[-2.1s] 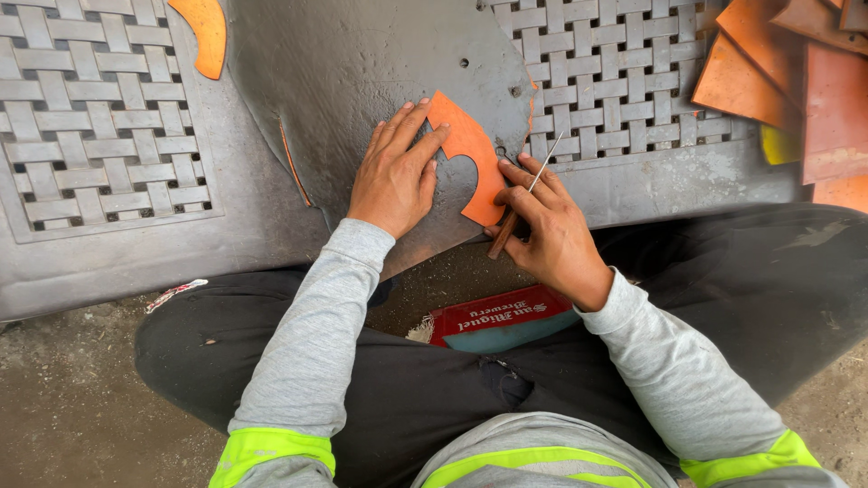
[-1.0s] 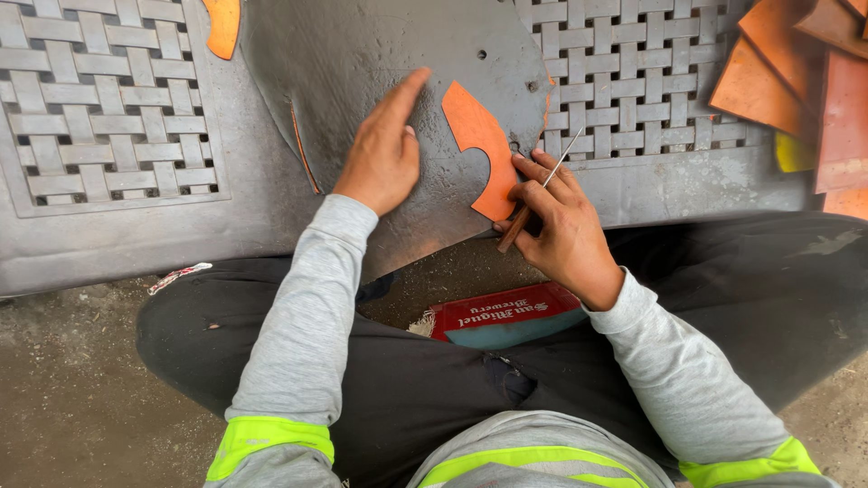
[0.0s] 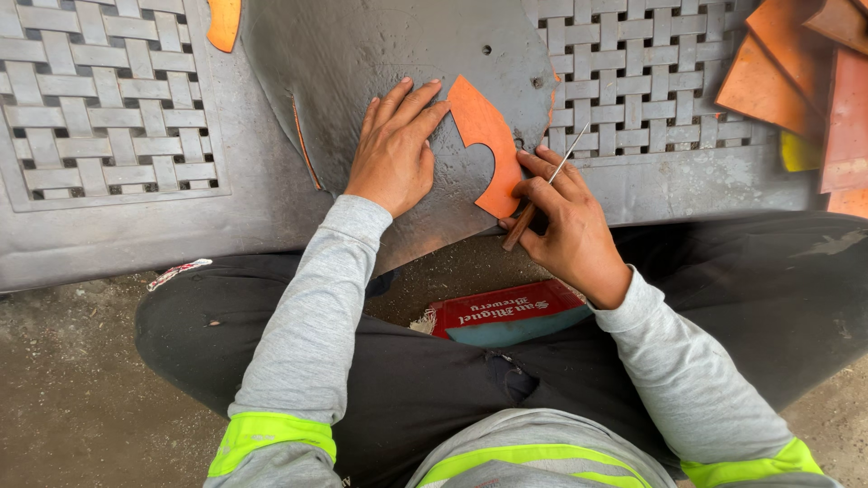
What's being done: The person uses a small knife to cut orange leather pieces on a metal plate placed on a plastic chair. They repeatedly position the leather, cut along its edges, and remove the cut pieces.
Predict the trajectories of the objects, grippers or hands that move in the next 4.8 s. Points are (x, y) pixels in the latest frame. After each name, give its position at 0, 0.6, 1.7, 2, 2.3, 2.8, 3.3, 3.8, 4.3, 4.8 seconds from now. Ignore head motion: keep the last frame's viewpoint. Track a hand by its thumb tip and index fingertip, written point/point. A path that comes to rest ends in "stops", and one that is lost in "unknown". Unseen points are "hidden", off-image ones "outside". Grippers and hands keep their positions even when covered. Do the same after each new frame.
curved orange template with round notch: (496, 140) (497, 136) (501, 137) (504, 137) (502, 137) (508, 143) (513, 149) (507, 141) (508, 135) (502, 135)
wooden-handled awl-like knife: (534, 201) (535, 200) (537, 200) (540, 198) (540, 198) (530, 226) (511, 86) (547, 193) (540, 199) (536, 205)
left hand: (419, 144)/(445, 106) (427, 148)/(456, 108) (427, 155)/(461, 116) (424, 155)/(463, 114) (431, 154)/(461, 115) (448, 170)/(472, 131) (425, 132)/(443, 87) (422, 137)/(448, 102) (415, 140)/(455, 108) (423, 139)/(455, 109)
right hand: (506, 225)/(520, 195) (506, 223)/(520, 194) (510, 220)/(522, 190) (513, 219)/(523, 189) (512, 215)/(522, 181) (510, 226)/(511, 206) (485, 85)/(484, 79) (519, 212)/(527, 164) (514, 216)/(521, 179) (509, 224)/(513, 187)

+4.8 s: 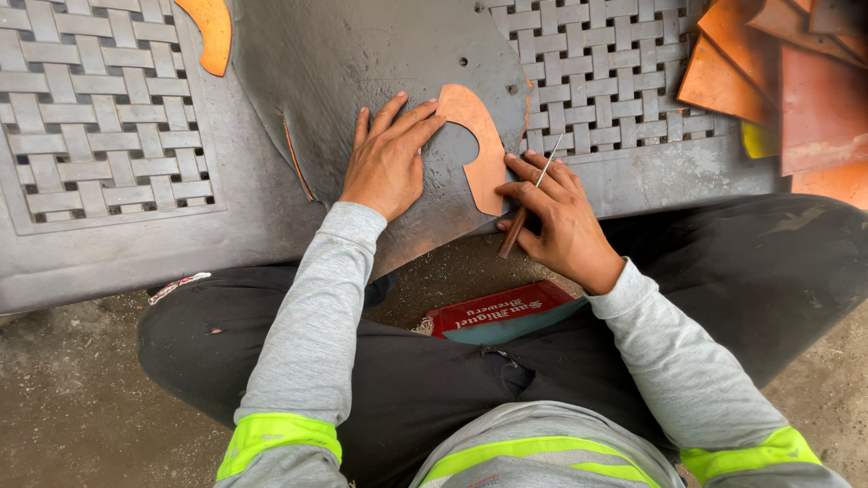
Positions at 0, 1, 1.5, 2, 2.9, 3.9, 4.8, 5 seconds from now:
left hand: (413, 151)/(443, 121) (411, 151)/(441, 122) (393, 129)/(409, 91) (397, 132)/(418, 108) (403, 145)/(428, 119) (394, 139)/(422, 110) (403, 151)/(437, 121) (424, 155)/(437, 120)

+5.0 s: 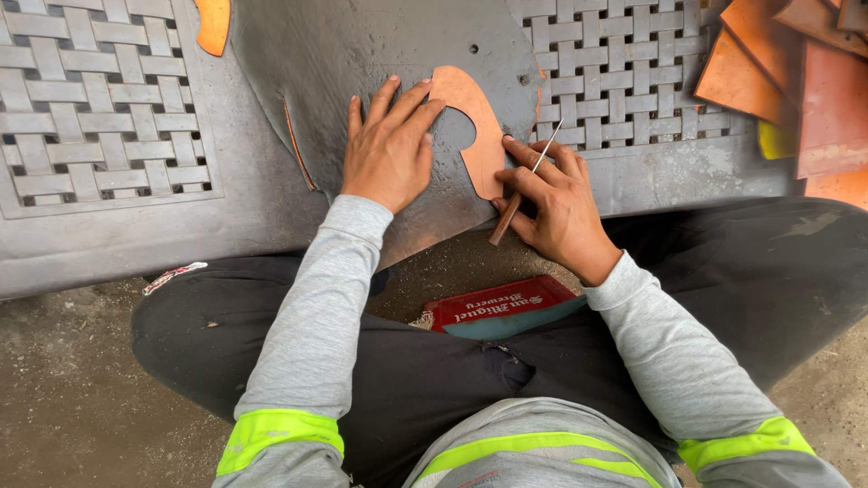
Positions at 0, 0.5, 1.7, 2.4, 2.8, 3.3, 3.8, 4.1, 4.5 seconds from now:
curved orange template with round notch: (484, 127) (485, 129) (463, 113) (467, 103) (467, 101) (471, 104) (478, 114) (481, 122) (483, 125)
wooden-handled awl-like knife: (519, 195) (565, 175) (587, 108) outside outside (513, 6) (556, 94) (567, 148) (560, 201)
left hand: (425, 140)/(439, 104) (482, 190)/(444, 100) (491, 191)/(467, 117) (489, 192)/(472, 118) stops
right hand: (497, 208)/(502, 178) (529, 177)/(540, 147) (568, 95)/(564, 97) outside/(480, 17) outside/(474, 13) (482, 6)/(488, 26) (526, 74)/(536, 97) (544, 126)/(547, 147) (539, 176)/(544, 196)

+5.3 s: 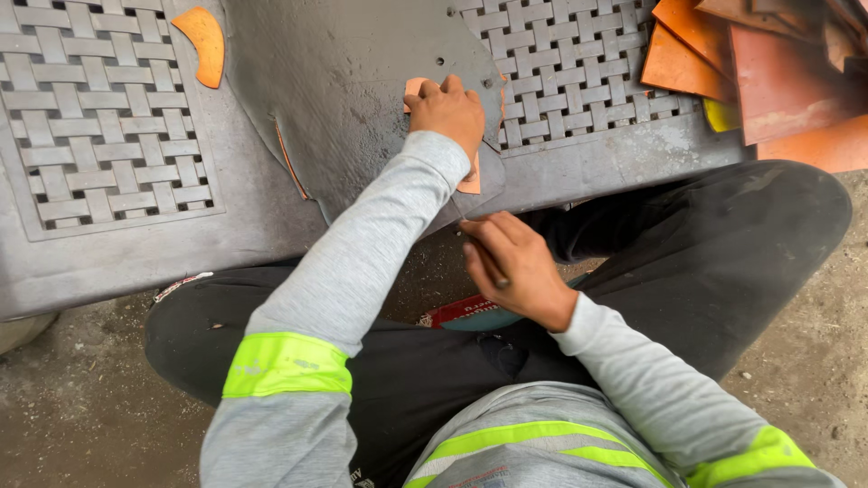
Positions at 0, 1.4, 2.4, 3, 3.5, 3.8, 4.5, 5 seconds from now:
curved orange template with round notch: (453, 129) (456, 130) (449, 120) (442, 93) (438, 92) (438, 96) (457, 115) (461, 108)
wooden-handled awl-like knife: (484, 255) (465, 234) (639, 172) outside (383, 1) outside (546, 80) (484, 123)
left hand: (465, 168)/(456, 109) (461, 174)/(449, 110) (465, 153)/(447, 107) (475, 117)/(454, 97) (471, 117)/(453, 103) (466, 122)/(447, 103) (478, 185)/(438, 82) (490, 183)/(411, 83)
right hand: (469, 246)/(464, 223) (453, 223)/(453, 203) (592, 154)/(583, 147) (365, 6)/(386, 23) (370, 25)/(399, 33) outside (511, 74)/(502, 73) (469, 127)/(462, 115)

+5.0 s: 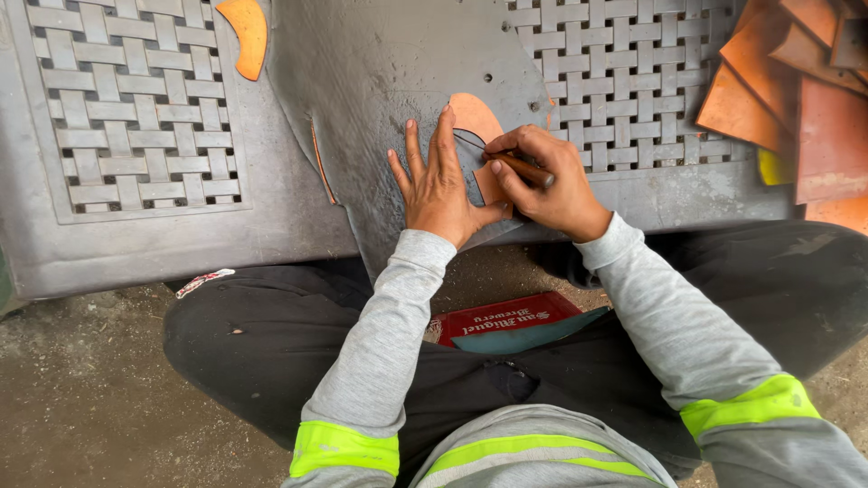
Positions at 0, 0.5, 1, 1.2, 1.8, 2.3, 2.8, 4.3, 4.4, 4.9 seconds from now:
curved orange template with round notch: (491, 140) (489, 136) (482, 134) (474, 122) (490, 155) (425, 172) (359, 164) (346, 157) stops
wooden-handled awl-like knife: (513, 163) (508, 167) (495, 174) (457, 155) (633, 128) (570, 184) (518, 131) (586, 185) (576, 183) (611, 171)
large grey sheet with holes: (403, 95) (403, 95) (403, 95) (403, 95) (403, 95) (403, 95) (399, 107) (438, 151) stops
left hand: (509, 215)/(444, 110) (504, 217)/(445, 116) (503, 216)/(442, 116) (510, 213)/(442, 119) (493, 217)/(461, 135) (412, 241)/(409, 207) (368, 214)/(337, 180) (372, 206)/(347, 186) (372, 206)/(346, 185) (366, 216)/(343, 191)
right hand: (497, 165)/(492, 151) (494, 168)/(491, 158) (486, 169)/(502, 171) (446, 155)/(469, 164) (605, 109)/(599, 106) (548, 163)/(549, 154) (503, 113)/(505, 103) (559, 179)/(572, 164) (542, 189)/(562, 167) (592, 172)/(595, 153)

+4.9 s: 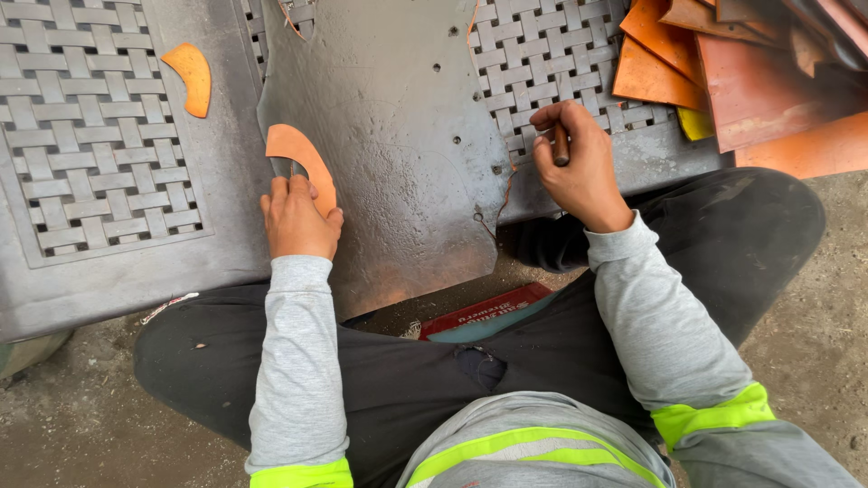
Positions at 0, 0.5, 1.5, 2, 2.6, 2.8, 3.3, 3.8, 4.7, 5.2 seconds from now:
curved orange template with round notch: (311, 160) (318, 171) (485, 146) (482, 144) (483, 146) (481, 143) stops
wooden-handled awl-like knife: (559, 136) (548, 148) (525, 165) (519, 165) (518, 165) (517, 163) (524, 161) stops
left hand: (339, 215)/(313, 192) (297, 202)/(294, 192) (421, 161)/(437, 127) (412, 164)/(438, 121) (410, 163)/(438, 121) (410, 167)/(441, 127) (412, 163)/(430, 136) stops
right hand: (542, 139)/(541, 120) (531, 140)/(524, 131) (521, 206)/(500, 159) (505, 214)/(493, 166) (504, 216)/(494, 172) (504, 212)/(494, 172) stops

